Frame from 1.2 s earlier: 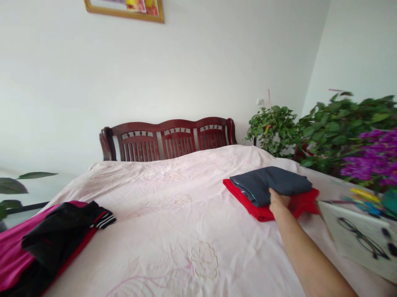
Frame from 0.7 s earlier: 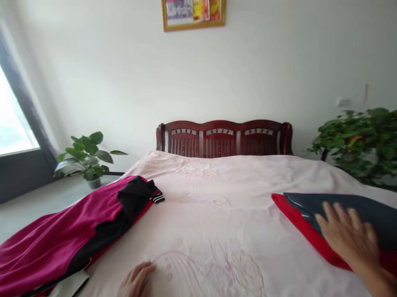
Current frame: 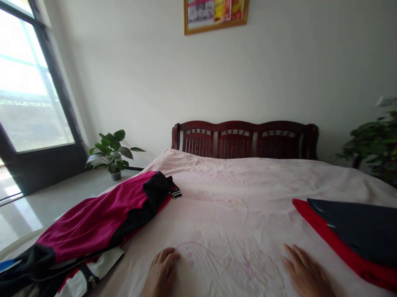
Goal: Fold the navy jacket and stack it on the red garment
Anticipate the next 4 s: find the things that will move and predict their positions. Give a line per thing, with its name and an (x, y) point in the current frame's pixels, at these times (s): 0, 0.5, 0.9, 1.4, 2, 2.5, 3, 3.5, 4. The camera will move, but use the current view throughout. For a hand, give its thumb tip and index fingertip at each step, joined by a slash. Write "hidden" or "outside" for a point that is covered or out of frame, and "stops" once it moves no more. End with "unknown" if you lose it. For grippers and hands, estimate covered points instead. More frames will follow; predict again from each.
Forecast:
magenta and black jacket: (102, 218) (102, 218) (102, 218) (102, 218) (102, 218) (104, 211) (175, 245) (186, 258) (191, 258)
left hand: (171, 268)/(179, 258) (171, 267)/(180, 257) (170, 268)/(179, 257) (171, 269)/(180, 259) (119, 236)/(110, 224) (113, 210)/(110, 211) (231, 295)/(237, 295) (146, 263)/(146, 240) (173, 245)/(176, 235)
right hand: (289, 266)/(281, 251) (289, 266)/(282, 254) (290, 261)/(285, 249) (292, 258)/(287, 248) (294, 259)/(288, 249) (294, 260)/(288, 250) (295, 259)/(290, 250) (291, 261)/(287, 250) outside/(217, 241)

